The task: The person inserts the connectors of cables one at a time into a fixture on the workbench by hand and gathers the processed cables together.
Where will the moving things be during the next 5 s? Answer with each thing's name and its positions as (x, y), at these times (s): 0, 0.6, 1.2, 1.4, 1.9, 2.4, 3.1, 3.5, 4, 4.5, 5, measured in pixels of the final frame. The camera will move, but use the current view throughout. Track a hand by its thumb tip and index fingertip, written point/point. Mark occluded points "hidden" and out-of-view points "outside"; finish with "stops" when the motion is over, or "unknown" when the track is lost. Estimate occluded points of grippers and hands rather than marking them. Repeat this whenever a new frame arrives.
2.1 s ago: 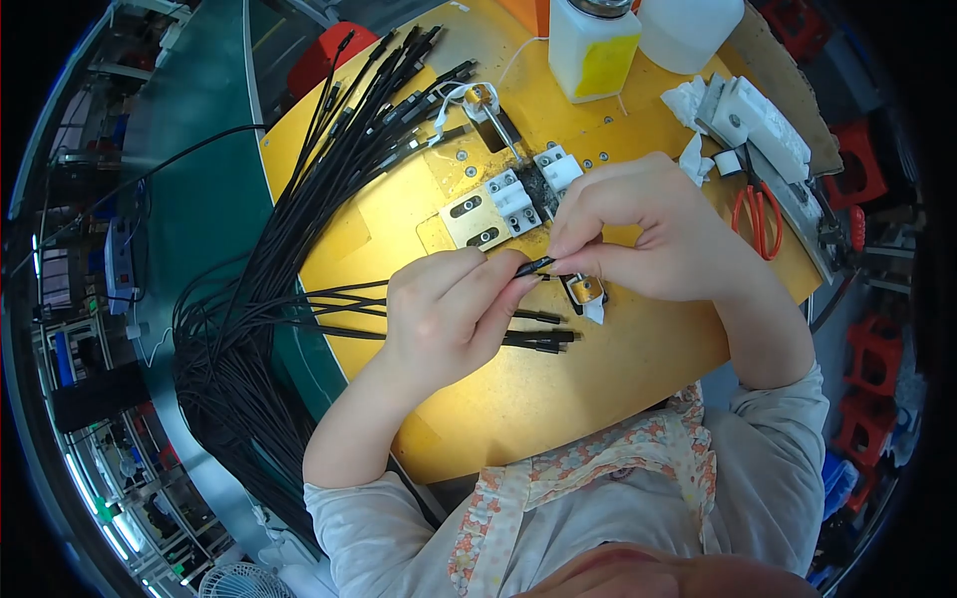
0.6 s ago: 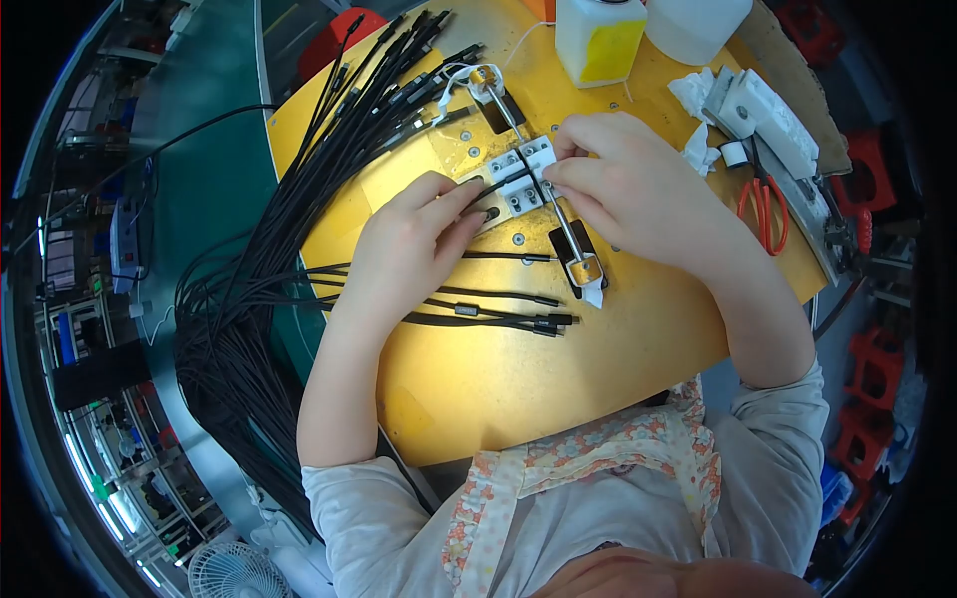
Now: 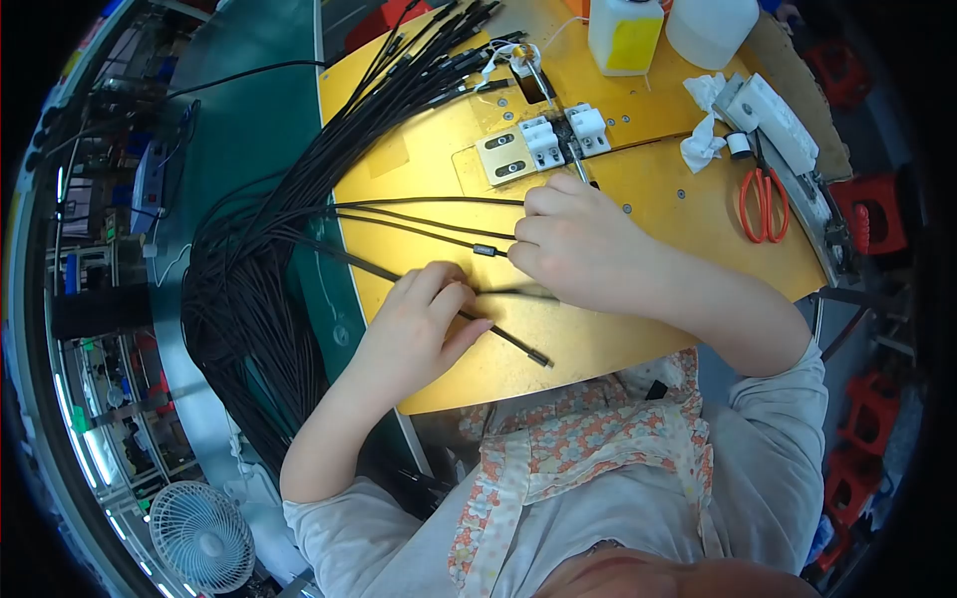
black cable: (481, 321) (436, 361) stops
long black cable: (441, 200) (443, 213) (483, 247) (525, 371) (658, 543) (716, 565) hidden (706, 595) (497, 210) (552, 183) (547, 178)
left hand: (477, 323)/(464, 306) (337, 225)/(331, 214) (256, 241)/(253, 232) (254, 241)/(250, 230) (240, 226)/(238, 215) unknown
right hand: (539, 263)/(539, 260) (605, 239)/(600, 224) unknown

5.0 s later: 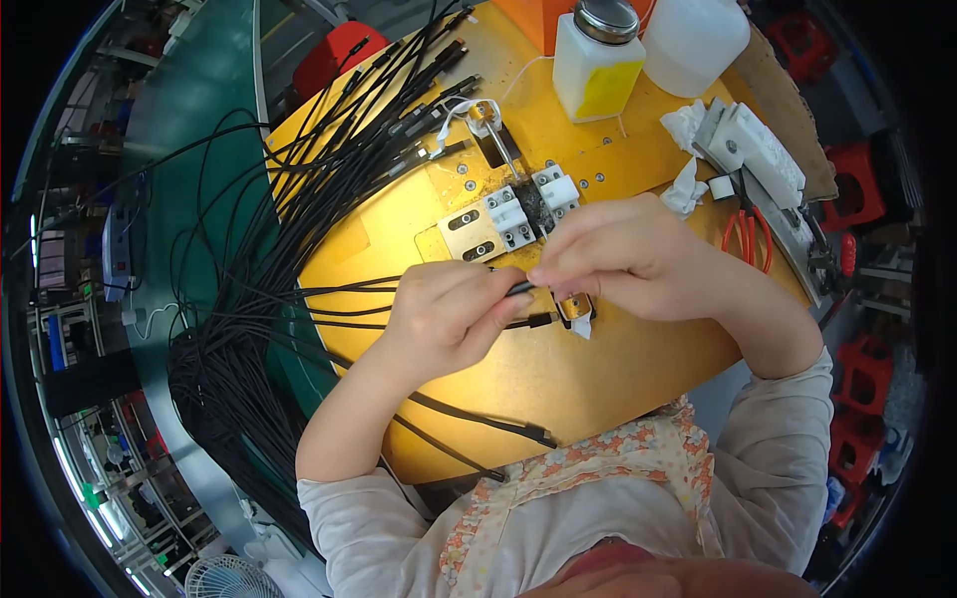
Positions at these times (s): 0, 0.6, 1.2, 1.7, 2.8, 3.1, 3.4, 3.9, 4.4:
long black cable: (519, 287) (519, 207) (508, 213) (458, 219) hidden hidden hidden hidden hidden
small bunch of black cables: hidden hidden hidden hidden (343, 264) (471, 299) (479, 285) (478, 289) (482, 280)
left hand: (513, 292)/(515, 267) (483, 251)/(505, 212) (468, 249)/(506, 210) (449, 251)/(441, 238) (309, 213)/(291, 193) (439, 277)/(460, 249) (469, 276)/(485, 235) (495, 264)/(493, 239) (479, 258)/(508, 221)
right hand: (562, 284)/(542, 276) (552, 208)/(549, 200) (579, 221)/(552, 204) (571, 225)/(561, 214) (564, 231)/(544, 186) (589, 314)/(566, 269) (577, 269)/(552, 252) (567, 253)/(561, 238) (559, 224)/(556, 214)

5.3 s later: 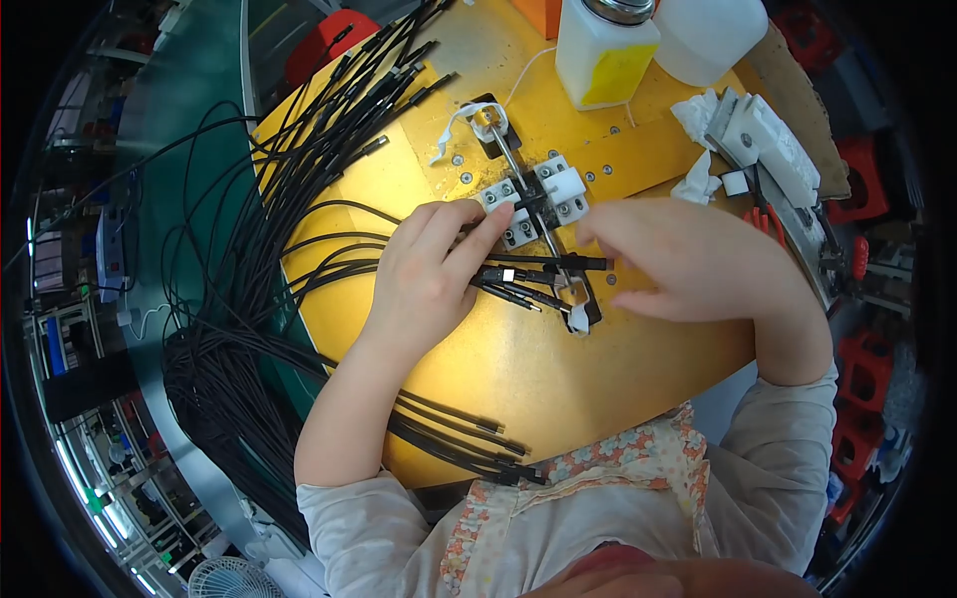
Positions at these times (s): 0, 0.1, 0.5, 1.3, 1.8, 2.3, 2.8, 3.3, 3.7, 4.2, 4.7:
small bunch of black cables: (481, 278) (481, 277) (482, 277) (479, 280) (476, 279) (476, 280) (476, 324) (473, 293) (471, 291) (473, 293) (464, 310)
left hand: (465, 257)/(506, 208) (465, 261)/(508, 208) (461, 262)/(503, 209) (454, 260)/(506, 211) (457, 263)/(507, 211) (460, 258)/(496, 213) (499, 294)/(504, 263) (453, 261)/(506, 213) (467, 270)/(502, 214) (463, 263)/(485, 219) (442, 287)/(502, 219)
right hand: (615, 278)/(608, 261) (609, 273)/(601, 258) (571, 242)/(562, 231) (557, 206)/(558, 192) (564, 287)/(558, 262) (569, 243)/(563, 230) (576, 270)/(568, 262) (556, 200)/(553, 190) (541, 250)/(537, 235) (582, 239)/(584, 228) (562, 214)/(559, 205)

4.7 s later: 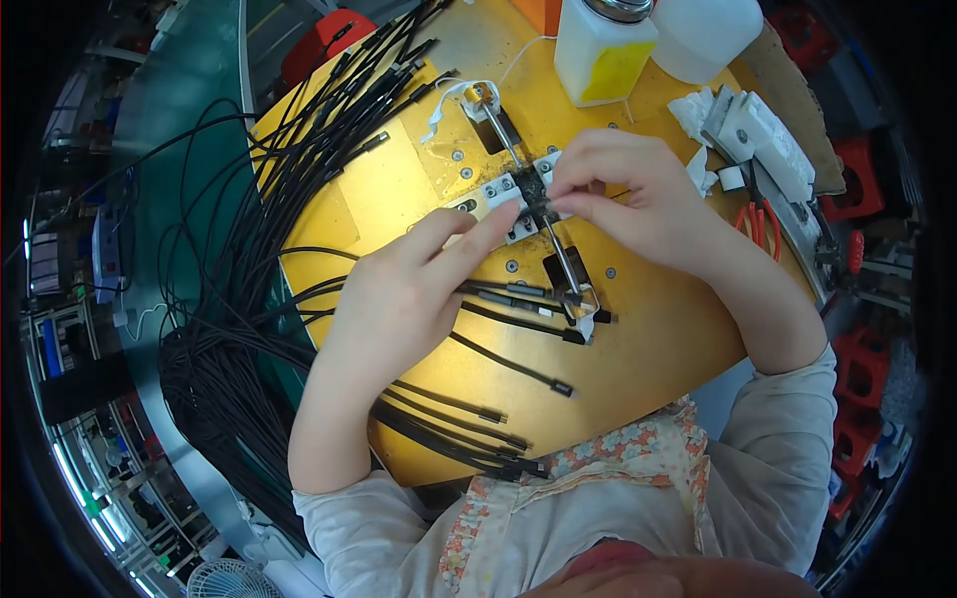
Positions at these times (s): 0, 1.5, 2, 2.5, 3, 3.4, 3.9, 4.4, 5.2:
small bunch of black cables: (467, 302) (469, 302) (475, 313) (471, 305) (481, 310) (467, 309) (466, 310) (466, 313) (454, 346)
left hand: (444, 280)/(504, 211) (460, 272)/(486, 222) (491, 272)/(511, 229) (452, 251)/(500, 206) (473, 259)/(505, 206) (459, 245)/(492, 203) (464, 244)/(500, 198) (471, 244)/(504, 197) (459, 334)/(441, 333)
right hand: (563, 207)/(560, 198) (576, 235)/(574, 223) (569, 244)/(567, 234) (557, 197)/(555, 186) (564, 283)/(556, 268) (576, 225)/(566, 214) (556, 194)/(555, 186) (569, 202)/(565, 191) (583, 209)/(576, 197)

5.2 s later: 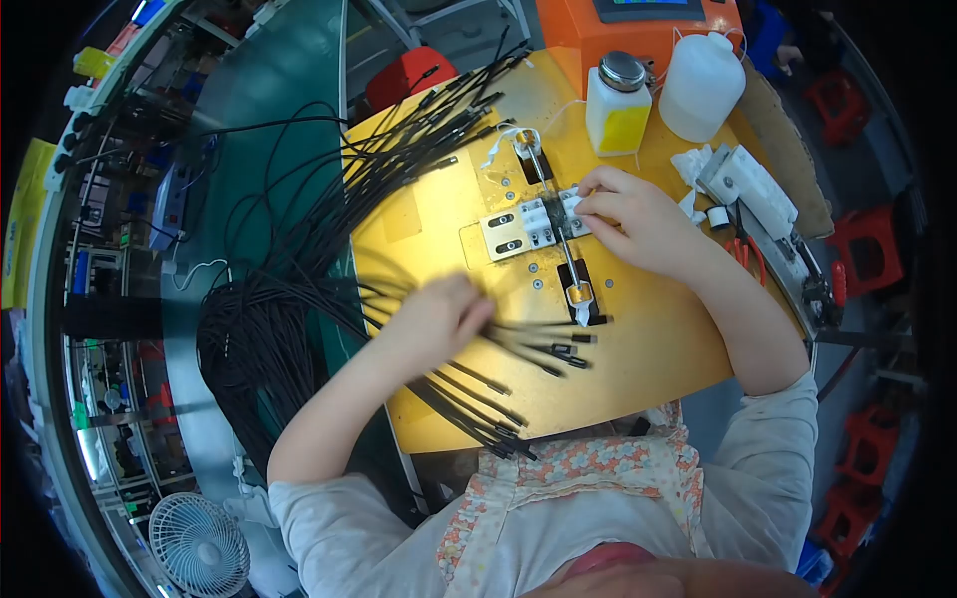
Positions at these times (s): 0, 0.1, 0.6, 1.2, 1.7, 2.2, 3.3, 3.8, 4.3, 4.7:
small bunch of black cables: (478, 326) (471, 407) (435, 404) stops
thick bunch of black cables: (396, 149) (396, 149) (384, 154) (370, 192) (354, 211) (355, 214) (310, 261) (398, 307) (394, 294) (391, 282)
left hand: (485, 308)/(471, 309) (471, 395)/(451, 390) (367, 190)/(357, 157) (344, 216)/(346, 175) (332, 232)/(324, 220) (337, 229)/(331, 222) (302, 281)/(282, 257) (372, 303)/(359, 300) (373, 284)/(367, 281) (369, 268)/(356, 269)
right hand: (588, 223)/(585, 216) (586, 222)/(586, 216) (585, 219)/(587, 215) (503, 197)/(488, 160) (381, 214)/(379, 197) (384, 236)/(377, 220) (294, 263)/(260, 259) (507, 420)/(519, 415) (508, 353)/(532, 341) (462, 331)/(453, 271)

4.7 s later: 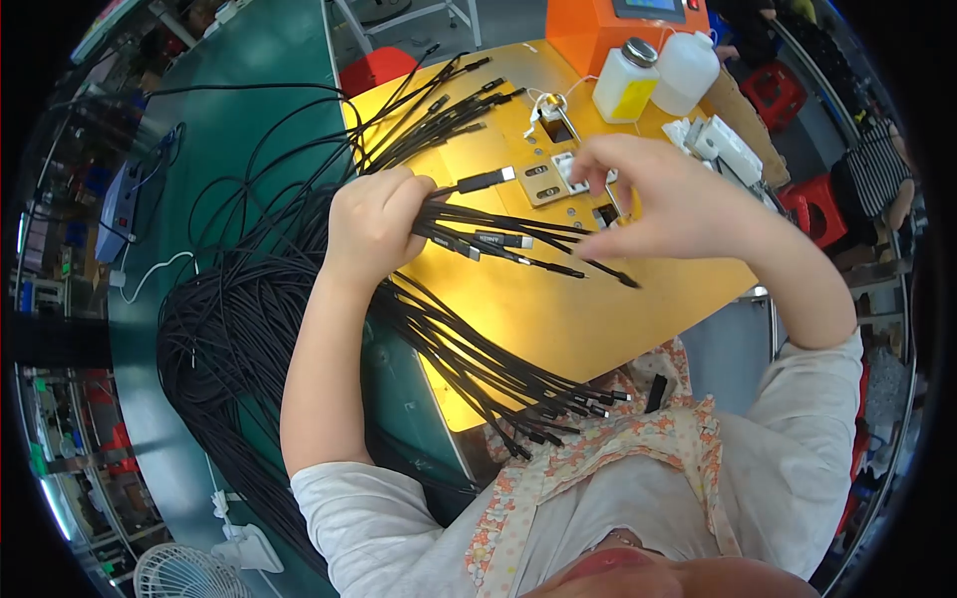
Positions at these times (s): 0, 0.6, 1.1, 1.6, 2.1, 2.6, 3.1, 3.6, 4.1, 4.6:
thick bunch of black cables: (441, 224) (439, 211) (475, 221) (462, 219) (431, 186) (486, 231) (495, 226) (549, 239) (579, 203) (564, 199)
left hand: (433, 198)/(424, 195) (419, 192)/(412, 183) (466, 205)/(450, 207) (448, 206)/(436, 204) (431, 194)/(428, 177) (487, 232)/(482, 223) (486, 243)/(485, 221) (548, 231)/(568, 192) (577, 187)/(587, 162) (545, 207)/(576, 164)
right hand: (574, 236)/(565, 175) (515, 225)/(528, 247) (489, 225)/(515, 225) (478, 234)/(487, 214) (575, 316)/(558, 260) (514, 313)/(549, 292) (525, 290)/(511, 280) (637, 184)/(625, 163) (623, 176)/(622, 168) (607, 160)/(606, 156)

